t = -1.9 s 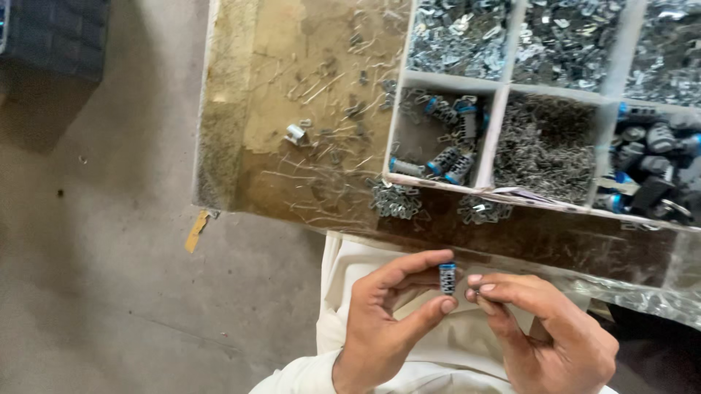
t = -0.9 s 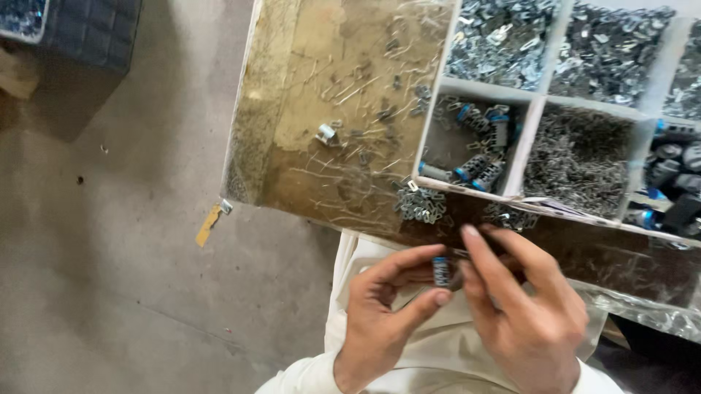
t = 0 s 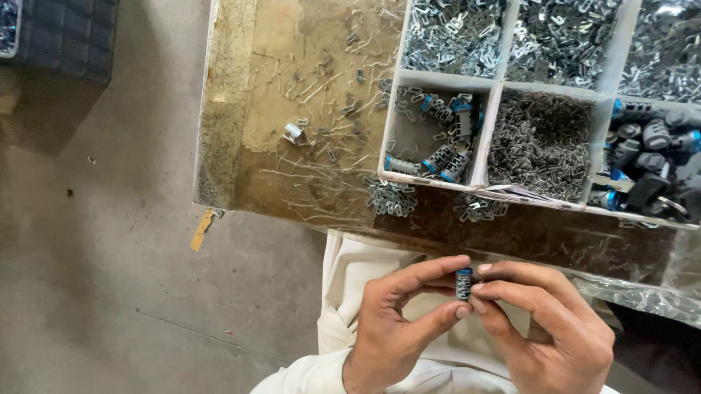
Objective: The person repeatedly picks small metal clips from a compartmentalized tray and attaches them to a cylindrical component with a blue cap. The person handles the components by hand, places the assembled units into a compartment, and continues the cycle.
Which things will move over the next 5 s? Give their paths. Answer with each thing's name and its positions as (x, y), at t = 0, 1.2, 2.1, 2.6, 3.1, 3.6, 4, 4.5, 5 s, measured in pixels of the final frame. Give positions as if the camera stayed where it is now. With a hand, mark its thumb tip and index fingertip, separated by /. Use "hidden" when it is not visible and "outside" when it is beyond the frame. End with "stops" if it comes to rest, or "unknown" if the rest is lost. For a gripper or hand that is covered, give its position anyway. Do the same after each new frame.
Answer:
grey lock cylinder with blue cap: (463, 285) (440, 274) (457, 282) (399, 260) (442, 277) (457, 284) (462, 286) (467, 287) (473, 308)
left hand: (468, 310)/(464, 258) (447, 302)/(438, 253) (459, 311)/(454, 256) (408, 284)/(395, 237) (447, 307)/(441, 256) (460, 312)/(455, 257) (464, 312)/(465, 259) (462, 311)/(468, 261) (470, 328)/(462, 299)
right hand: (477, 300)/(488, 285) (467, 279)/(481, 265) (476, 296)/(473, 274) (435, 241)/(439, 209) (464, 280)/(477, 255) (469, 308)/(471, 286) (470, 304)/(471, 283) (505, 288)/(503, 266) (543, 278)/(557, 246)

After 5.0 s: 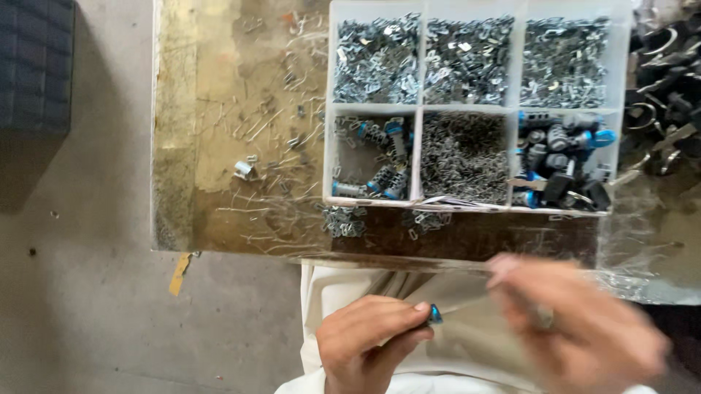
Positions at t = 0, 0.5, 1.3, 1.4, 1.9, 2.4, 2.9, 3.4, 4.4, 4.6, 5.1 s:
grey lock cylinder with blue cap: (432, 314) (425, 307) (448, 293) hidden hidden hidden hidden hidden hidden hidden hidden
grey lock cylinder with blue cap: (372, 132) (372, 132) (372, 132) (378, 142) (409, 197) (444, 260) (477, 119) (477, 133) (479, 142) (476, 137) (478, 142)
black-headed keys on a ring: (568, 190) (530, 301) (479, 288) hidden hidden hidden hidden hidden hidden hidden hidden
left hand: (432, 334)/(420, 307) (422, 323)/(417, 298) (355, 203)/(357, 172) (348, 160)/(363, 133) (423, 240)/(431, 210) (450, 280)/(444, 226) (461, 138)/(497, 79) (458, 157)/(493, 98) (465, 171)/(493, 112) (462, 165)/(490, 105) (463, 167)/(497, 113)
right hand: (487, 278)/(493, 247) (541, 292)/(534, 270) (446, 350)/(431, 311) (474, 307)/(468, 251) (474, 274)/(488, 230) (470, 266)/(482, 233) (484, 165)/(493, 136) (491, 168)/(503, 151) (493, 179)/(507, 156) (501, 173)/(512, 161) (493, 179)/(507, 163)

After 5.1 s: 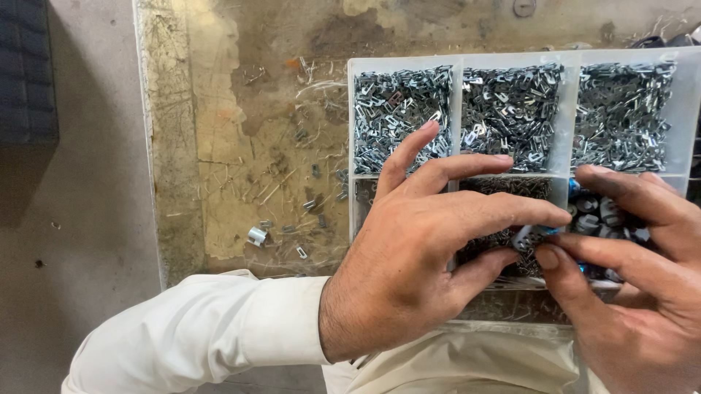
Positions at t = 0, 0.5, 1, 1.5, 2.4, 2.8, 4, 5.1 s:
grey lock cylinder with blue cap: (532, 236) (529, 226) (527, 224) (526, 232) (521, 245) (522, 241) (532, 241) (527, 238)
left hand: (514, 266)/(562, 219) (506, 256)/(554, 202) (508, 254)/(552, 202) (509, 263)/(550, 211) (501, 249)/(568, 223) (506, 248)/(571, 216) (516, 274)/(563, 219) (516, 268)/(557, 219)
right hand: (539, 248)/(556, 233) (540, 253)/(554, 235) (524, 252)/(544, 227) (549, 253)/(561, 238) (543, 257)/(551, 243) (544, 261)/(547, 244) (557, 260)/(564, 247) (548, 259)/(563, 251)

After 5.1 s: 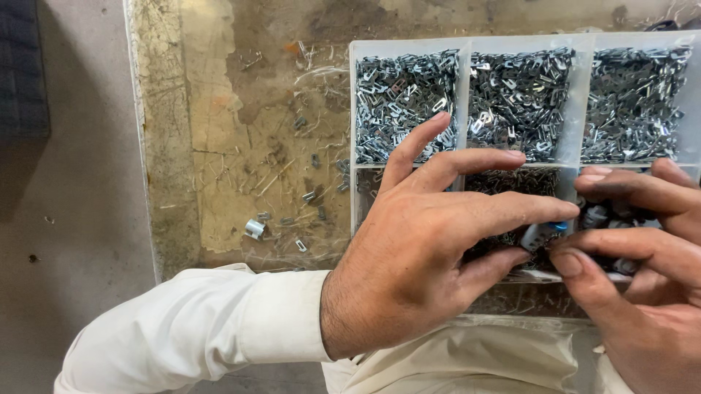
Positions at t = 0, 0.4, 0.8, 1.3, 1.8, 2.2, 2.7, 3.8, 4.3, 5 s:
grey lock cylinder with blue cap: (541, 234) (550, 238) (546, 232) outside outside outside outside (511, 369) (513, 368) (519, 378)
black-headed keys on a ring: hidden hidden hidden hidden outside outside (670, 290) stops
left hand: (527, 265)/(573, 214) (526, 272)/(579, 216) (523, 250)/(571, 196) outside/(512, 388) outside/(508, 377) outside/(535, 390) outside/(521, 371) outside/(506, 343) outside/(508, 341) outside/(523, 353)
right hand: (557, 255)/(573, 247) (552, 260)/(569, 244) (561, 244)/(568, 232) outside outside (677, 300)/(691, 285) (696, 321)/outside (605, 331)/(621, 308) (544, 376)/(549, 359) (527, 369)/(537, 354)

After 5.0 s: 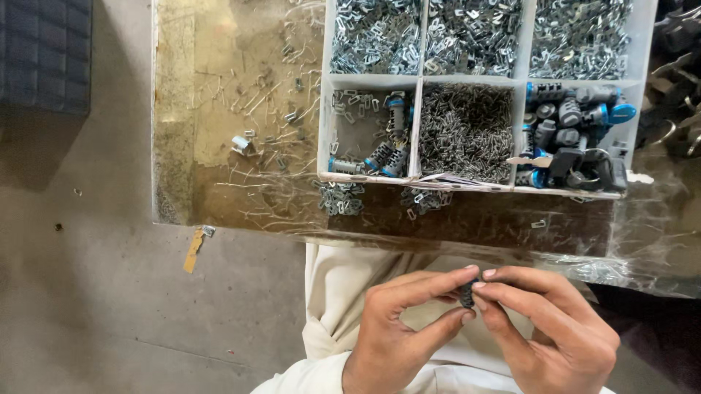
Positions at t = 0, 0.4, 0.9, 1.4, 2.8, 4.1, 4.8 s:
grey lock cylinder with blue cap: (467, 293) (471, 294) (461, 283) (462, 286) (372, 260) (408, 268) (436, 279)
left hand: (464, 318)/(471, 268) (470, 321)/(472, 272) (469, 310)/(462, 264) (462, 312)/(462, 262) (377, 285)/(367, 242) (416, 292)/(406, 244) (438, 304)/(435, 256)
right hand: (479, 296)/(487, 277) (554, 258)/(565, 236) (485, 298)/(492, 278) (476, 292)/(485, 274) (404, 251)/(401, 233) (436, 257)/(432, 229) (461, 292)/(466, 277)

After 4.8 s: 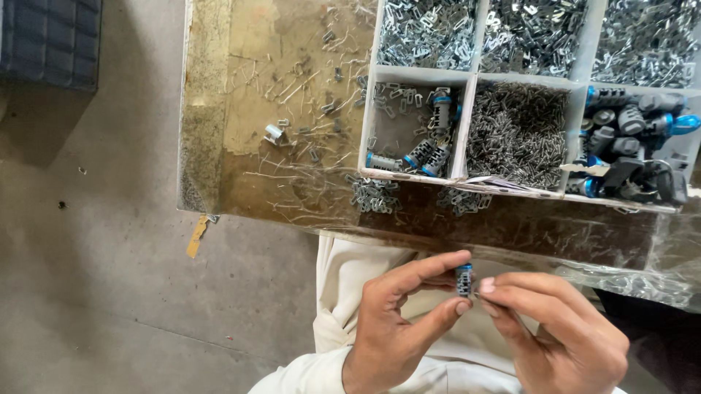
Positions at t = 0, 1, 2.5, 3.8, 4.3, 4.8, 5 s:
grey lock cylinder with blue cap: (463, 280) (390, 259) (429, 277) (391, 260) (426, 275) (439, 274) (449, 281)
left hand: (465, 306)/(462, 256) (396, 282)/(384, 237) (433, 302)/(426, 251) (399, 285)/(386, 237) (431, 300)/(424, 249) (439, 300)/(436, 248) (436, 306)/(433, 257)
right hand: (488, 295)/(494, 279) (426, 255)/(420, 230) (447, 291)/(450, 276) (434, 255)/(427, 232) (447, 291)/(447, 273) (462, 283)/(466, 262) (460, 290)/(470, 262)

